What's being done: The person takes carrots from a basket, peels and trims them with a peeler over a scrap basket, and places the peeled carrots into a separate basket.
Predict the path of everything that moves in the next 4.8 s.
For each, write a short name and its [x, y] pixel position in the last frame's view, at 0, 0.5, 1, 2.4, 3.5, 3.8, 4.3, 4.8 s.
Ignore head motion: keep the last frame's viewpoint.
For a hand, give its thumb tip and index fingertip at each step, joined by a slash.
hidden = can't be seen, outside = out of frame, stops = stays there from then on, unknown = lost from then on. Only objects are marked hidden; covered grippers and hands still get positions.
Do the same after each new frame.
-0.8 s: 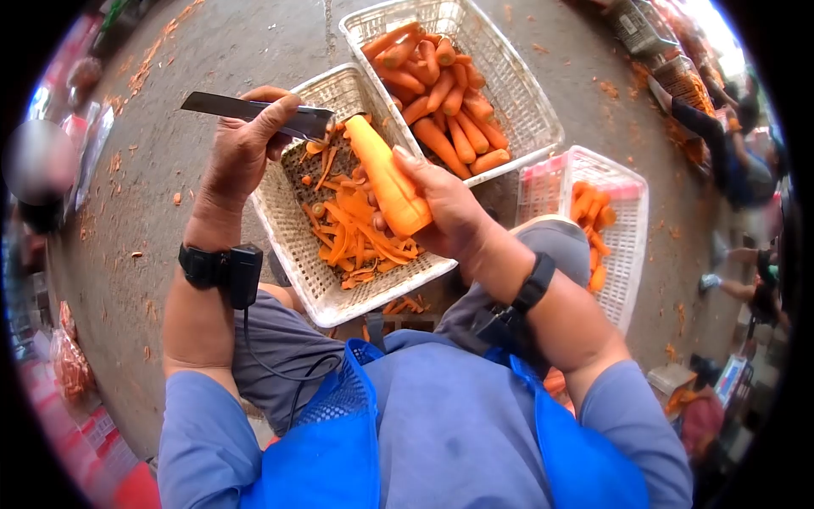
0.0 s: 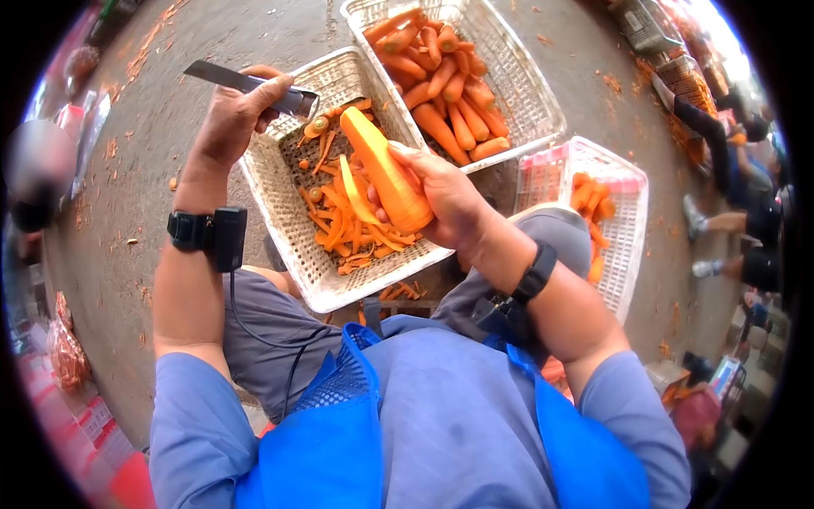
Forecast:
long metal peeler: [252, 87] [309, 116] [346, 140] [343, 142] [237, 89] [315, 124] [318, 174] [244, 122]
large peeled carrot: [387, 172] [398, 165] [402, 174] [400, 185] [388, 189] [376, 204] [401, 163] [398, 178]
left hand: [287, 78]/[289, 86] [348, 111]/[354, 114] [389, 141]/[393, 143] [387, 145]/[392, 143] [274, 69]/[282, 62] [355, 124]/[364, 130] [371, 166]/[382, 172] [282, 105]/[292, 99]
right hand: [394, 144]/[367, 159] [410, 130]/[376, 148] [412, 129]/[373, 143] [410, 131]/[369, 154] [395, 154]/[354, 174] [377, 156]/[339, 189] [402, 131]/[386, 123] [404, 129]/[365, 163]

